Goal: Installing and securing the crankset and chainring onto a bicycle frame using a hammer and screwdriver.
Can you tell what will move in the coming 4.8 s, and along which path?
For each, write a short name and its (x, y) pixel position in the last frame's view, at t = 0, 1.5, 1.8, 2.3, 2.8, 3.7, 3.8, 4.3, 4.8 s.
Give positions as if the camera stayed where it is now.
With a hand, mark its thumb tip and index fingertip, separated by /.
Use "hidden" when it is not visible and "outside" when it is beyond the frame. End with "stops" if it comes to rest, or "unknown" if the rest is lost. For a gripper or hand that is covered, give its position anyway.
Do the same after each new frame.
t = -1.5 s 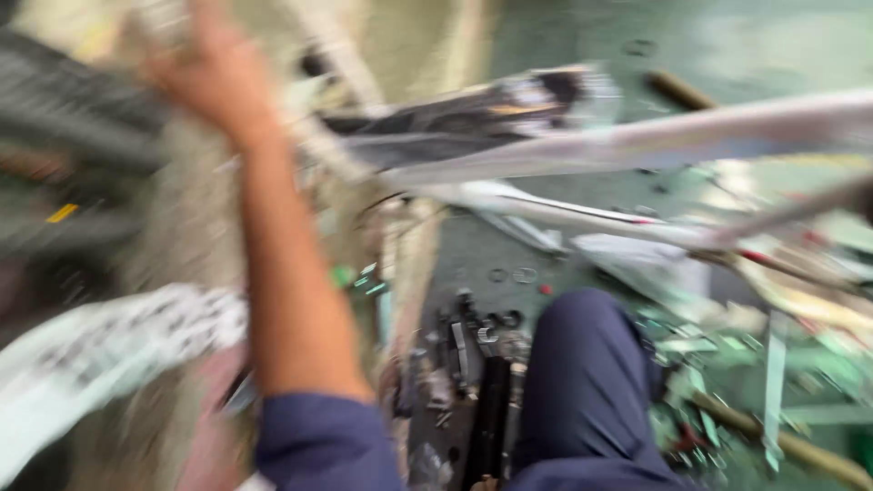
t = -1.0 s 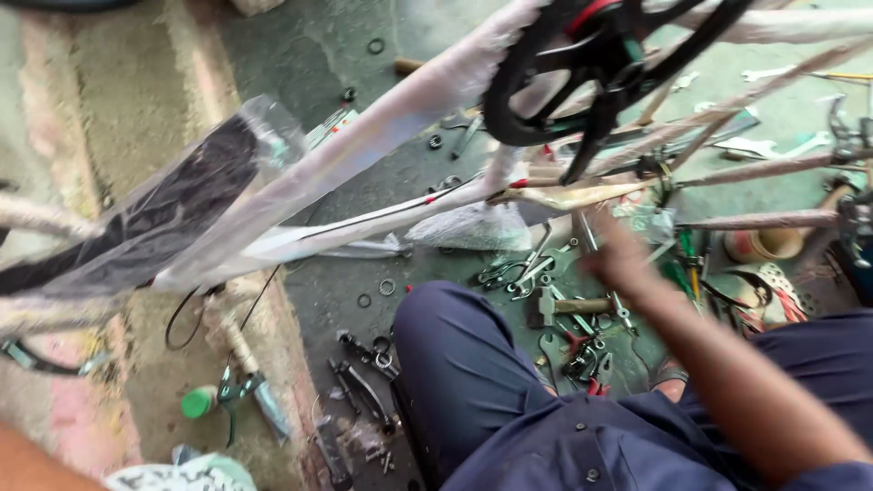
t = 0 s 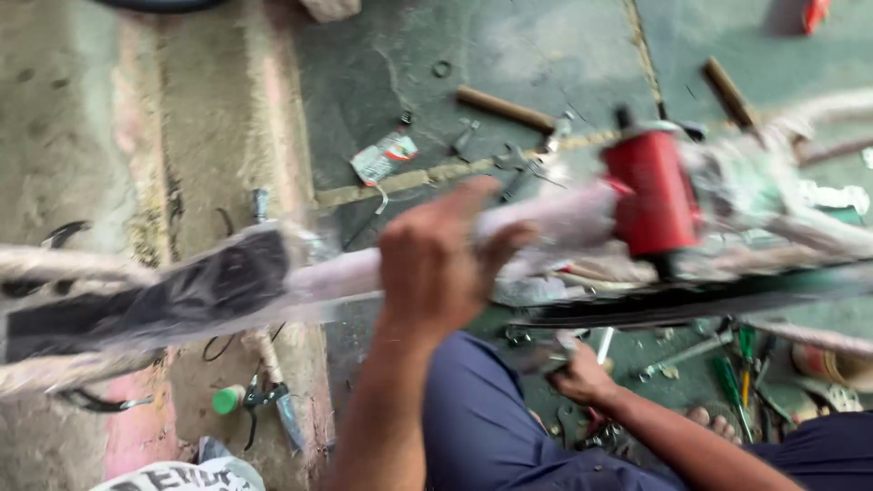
plastic-wrapped bicycle frame: (525, 232) (509, 234) (501, 218) stops
black crankset with chainring: (689, 300) (689, 300) (560, 283) (862, 250) (669, 283) (703, 263) (628, 273) (651, 265) (645, 267)
square-headed sledge hammer: (552, 357) outside outside outside outside outside outside outside outside
left hand: (531, 228)/(491, 183) (457, 164)/(445, 164) (435, 347)/(421, 310) outside (838, 406)/(745, 324) (617, 340)/(530, 324) (606, 322)/(551, 322) (670, 321)/(696, 292) (666, 322)/(693, 293)
right hand: (551, 373)/(547, 347) outside/(780, 147) (825, 188)/(723, 157) (840, 187)/(726, 155) (845, 186)/(734, 150) (816, 185)/(714, 156) (866, 178)/(768, 140) outside/(802, 68) outside

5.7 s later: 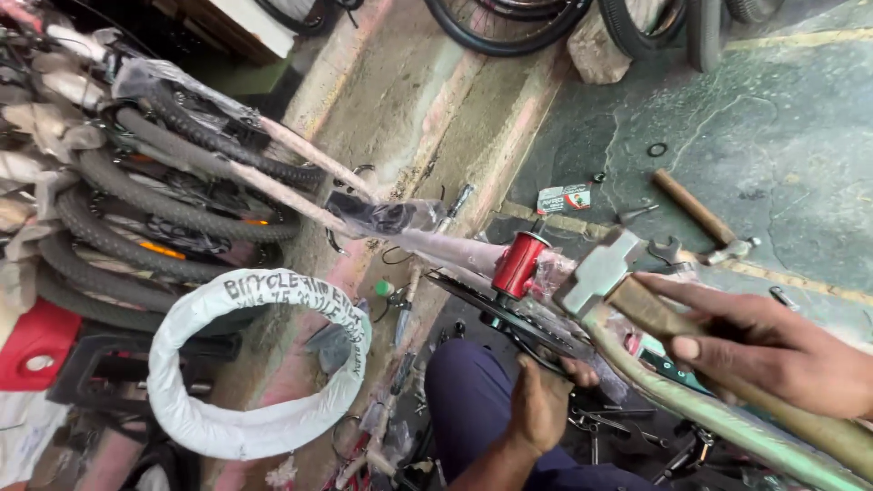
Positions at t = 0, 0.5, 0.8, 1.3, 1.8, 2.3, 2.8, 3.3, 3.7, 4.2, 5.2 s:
square-headed sledge hammer: (662, 318) (648, 333) (648, 332) (647, 328) (648, 327) (650, 329) (653, 332) (763, 233) (818, 214) (779, 241) (640, 325)
left hand: (517, 360)/(564, 369) (625, 447)/(626, 404) (526, 420)/(524, 360) (591, 484)/(578, 468) (560, 423)/(548, 412) (451, 311)/(400, 256) (463, 326)/(418, 288) (462, 323)/(423, 294) (459, 323)/(420, 297) (457, 322)/(423, 293) (527, 372)/(501, 327)
right hand: (675, 345)/(644, 282) (670, 358)/(634, 304) (668, 358)/(632, 300) (668, 354)/(631, 295) (668, 355)/(633, 296) (667, 357)/(635, 297) (670, 361)/(637, 296) (732, 272)/(751, 217) (778, 267)/(767, 281) (749, 267)/(742, 285) (663, 356)/(630, 300)

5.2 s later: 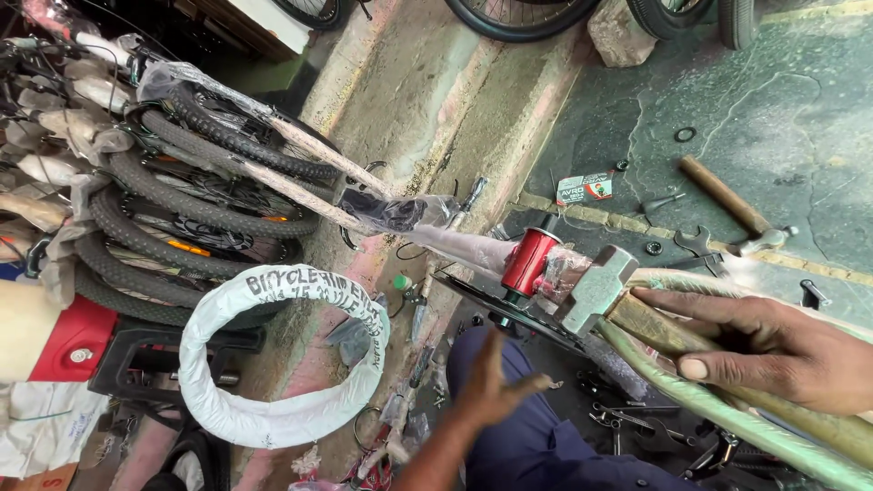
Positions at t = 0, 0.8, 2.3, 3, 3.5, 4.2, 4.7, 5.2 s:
black crankset with chainring: (509, 308) (507, 309) (516, 316) (524, 329) (527, 334) (523, 334) (519, 319) (513, 315)
square-headed sledge hammer: (662, 331) (663, 335) (672, 341) (679, 346) (680, 344) (677, 339) (666, 334) (661, 329)
left hand: (542, 377)/(515, 329) (503, 355)/(488, 341) (613, 413)/(628, 413) (617, 430)/(669, 450) (621, 442)/(672, 449) (608, 455)/(652, 426) (466, 335)/(449, 281) (570, 452)/(581, 385)
right hand: (687, 367)/(651, 304) (686, 371)/(648, 298) (699, 380)/(657, 308) (704, 385)/(659, 320) (704, 387)/(660, 319) (705, 382)/(664, 311) (690, 374)/(652, 308) (687, 371)/(648, 309)

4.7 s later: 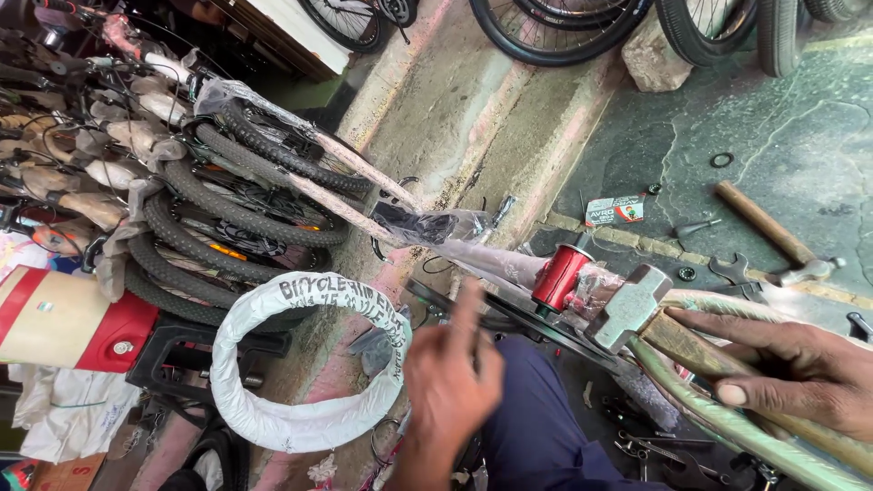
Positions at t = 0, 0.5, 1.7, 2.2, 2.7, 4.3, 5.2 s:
plastic-wrapped bicycle frame: (516, 267) (516, 267) (516, 267) (540, 288) (525, 277) (549, 281) (629, 246)
black crankset with chainring: (542, 325) (535, 321) (401, 325) stops
square-headed sledge hammer: (693, 351) (690, 347) hidden hidden outside outside outside
left hand: (488, 339)/(475, 283) (589, 462)/(602, 396) (461, 306)/(430, 288) (516, 262)/(539, 257) (531, 255)/(550, 255) (527, 259)/(544, 261) (520, 286)/(536, 297)

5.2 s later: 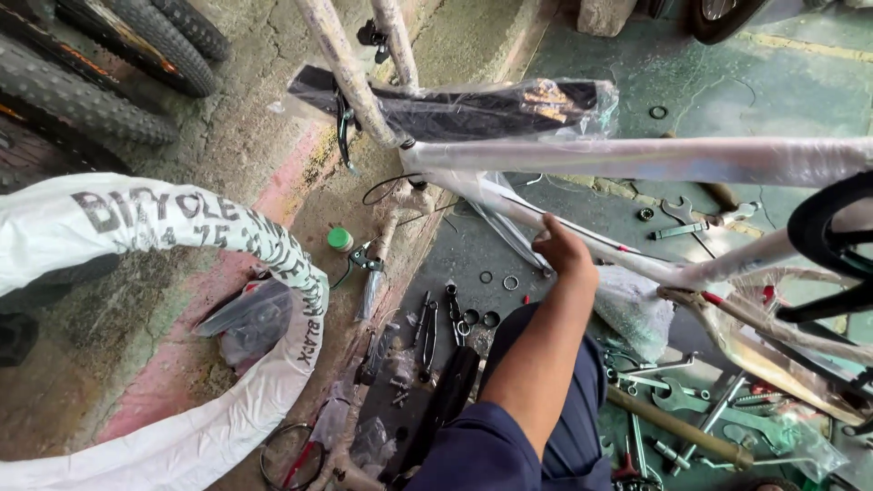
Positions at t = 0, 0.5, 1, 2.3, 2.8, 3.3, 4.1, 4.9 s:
plastic-wrapped bicycle frame: (709, 164) (741, 195) (771, 275) (713, 482) outside stops
black crankset with chainring: (839, 245) (839, 245) (839, 245) (839, 245) (839, 245) outside outside outside
left hand: (551, 212)/(551, 227) (544, 196)/(549, 211) (553, 163)/(555, 167) (613, 408)/(631, 384) outside outside outside outside

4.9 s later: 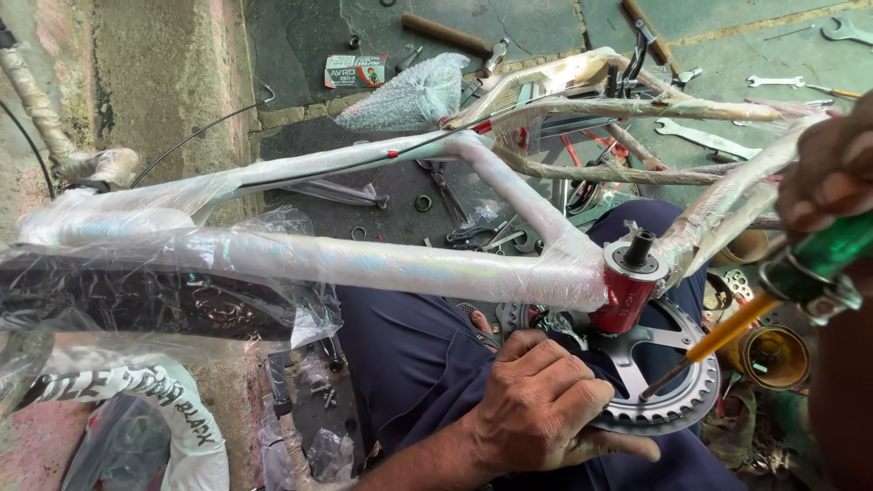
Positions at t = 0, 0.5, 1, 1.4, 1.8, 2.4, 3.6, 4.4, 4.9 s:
green-handled screwdriver with yellow shaft: (777, 286) (756, 250) (775, 259) (769, 249) (743, 248) (862, 210) (779, 207) (806, 228) (809, 214)
left hand: (650, 457)/(593, 401) (645, 456)/(595, 400) (648, 456)/(594, 398) (644, 407)/(646, 344) (648, 406)/(682, 356) (677, 395)/(665, 370) (521, 332)/(535, 346) stops
right hand: outside/(844, 110) (871, 131)/(831, 106) outside/(848, 119) outside/(866, 133) (794, 190)/(863, 74) outside (858, 127)/(840, 89) outside outside

